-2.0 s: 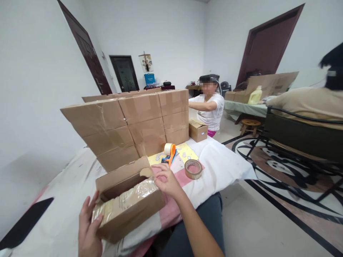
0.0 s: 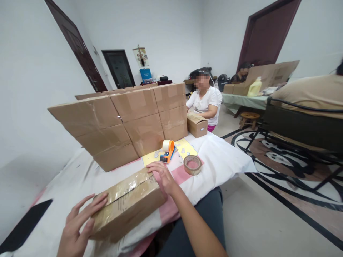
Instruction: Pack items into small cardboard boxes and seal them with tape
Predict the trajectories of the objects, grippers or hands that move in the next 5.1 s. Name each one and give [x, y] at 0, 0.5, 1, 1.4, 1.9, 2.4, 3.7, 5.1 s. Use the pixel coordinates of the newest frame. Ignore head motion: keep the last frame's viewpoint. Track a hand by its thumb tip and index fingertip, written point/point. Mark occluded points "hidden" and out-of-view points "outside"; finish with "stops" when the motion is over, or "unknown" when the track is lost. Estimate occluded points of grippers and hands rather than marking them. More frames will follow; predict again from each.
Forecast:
orange and blue tape dispenser: [168, 151] [168, 151] [167, 152] [169, 150] [171, 159] [175, 161] [172, 164] [184, 161]
left hand: [97, 217]/[106, 203] [129, 211]/[125, 195] [128, 211]/[123, 192] [127, 210]/[121, 195] [134, 207]/[132, 204] [174, 169]/[172, 170] [177, 179]/[178, 186] [182, 182]/[177, 183]
right hand: [160, 169]/[147, 174] [159, 165]/[153, 163] [166, 149]/[167, 149] [171, 145]/[170, 146] [176, 149]/[173, 146] [185, 152]/[175, 151] [182, 158]/[178, 153] [190, 151]/[187, 148]

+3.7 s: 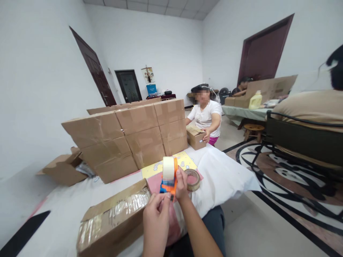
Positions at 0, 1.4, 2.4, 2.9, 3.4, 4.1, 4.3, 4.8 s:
orange and blue tape dispenser: [169, 176] [181, 173] [183, 172] [179, 176] [171, 172] [162, 167] [160, 165] [160, 165]
strip of clear tape: hidden hidden [173, 198] [169, 194] [160, 200] [128, 203] [130, 200] [121, 207]
left hand: [171, 193]/[172, 200] [177, 196]/[172, 196] [169, 196]/[165, 195] [171, 193]/[166, 190] [162, 200]/[156, 200] [131, 205]/[117, 205] [127, 208]/[109, 205] [120, 218]/[99, 211]
right hand: [178, 170]/[176, 165] [187, 163]/[185, 160] [187, 163]/[184, 160] [186, 159]/[181, 161] unknown

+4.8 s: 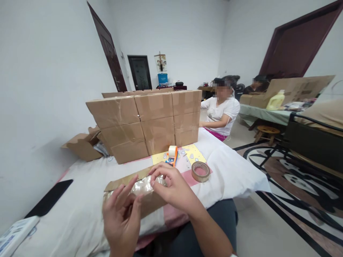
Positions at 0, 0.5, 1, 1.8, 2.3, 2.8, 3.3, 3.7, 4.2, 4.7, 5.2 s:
small cardboard box with glossy taped top: [135, 194] [137, 193] [138, 192] [138, 189] [136, 189] [129, 189] [127, 192] [130, 190] [131, 190] [127, 197] [126, 197]
strip of clear tape: [144, 186] [146, 173] [141, 178] hidden hidden hidden hidden hidden hidden hidden hidden
small white label sticker: hidden hidden hidden hidden [196, 157] [185, 154] [159, 189] [158, 190] hidden hidden hidden
left hand: [142, 196]/[125, 186] [141, 191]/[142, 182] [143, 196]/[139, 181] [148, 195]/[151, 179] [150, 193]/[151, 179] [143, 196]/[145, 181] [135, 204]/[136, 189] [136, 202]/[137, 188] [137, 204]/[139, 189] [148, 211]/[134, 203] [148, 212]/[133, 205]
right hand: [153, 183]/[152, 186] [152, 165]/[154, 169] [146, 172]/[147, 176] [162, 158]/[163, 157] [197, 160]/[196, 159] [185, 157]/[187, 153] [160, 188]/[161, 181] [158, 190]/[157, 184] [158, 191]/[156, 174] [151, 207]/[152, 193] [152, 206]/[151, 192]

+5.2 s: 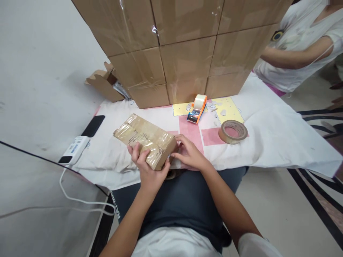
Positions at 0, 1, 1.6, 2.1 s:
small cardboard box with glossy taped top: [145, 141] [178, 147] [329, 74] [284, 69]
left hand: [167, 158]/[151, 151] [189, 160]/[201, 152] [278, 109]/[281, 87] [270, 98]/[269, 81]
right hand: [171, 155]/[170, 142] [187, 157]/[193, 137] [281, 107]/[289, 105] [273, 97]/[282, 96]

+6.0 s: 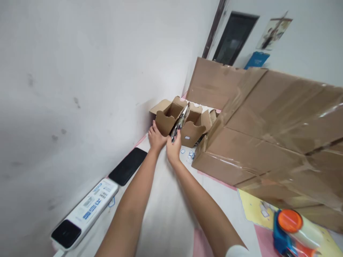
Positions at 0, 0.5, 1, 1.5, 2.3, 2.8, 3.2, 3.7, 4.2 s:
small cardboard box with notched flaps: [168, 118] [169, 118] [168, 118] [155, 153] [221, 203] [216, 201] outside outside outside
white Super Meal food pouch: [180, 121] [185, 117] [182, 117] [176, 178] outside outside outside hidden [290, 251]
right hand: [170, 137]/[178, 129] [167, 132]/[177, 125] [168, 132]/[175, 124] [160, 206]/[166, 175] outside outside unknown

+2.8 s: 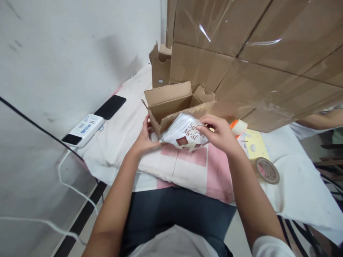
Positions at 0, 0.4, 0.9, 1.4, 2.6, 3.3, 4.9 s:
small cardboard box with notched flaps: [174, 111] [163, 119] [163, 119] [188, 133] [185, 142] [183, 140] [183, 151]
white Super Meal food pouch: [185, 133] [210, 114] [193, 109] [194, 101] [191, 141] [189, 145] [189, 145]
left hand: [164, 142]/[149, 114] [159, 144]/[139, 115] [160, 112]/[161, 112] [184, 87]/[181, 93] [153, 130]/[155, 131] [151, 123]/[150, 112] unknown
right hand: [197, 126]/[196, 129] [237, 119]/[231, 119] [228, 121]/[223, 112] [200, 145]/[192, 133] [207, 157]/[205, 146] [216, 151]/[216, 142] [209, 170]/[213, 163]

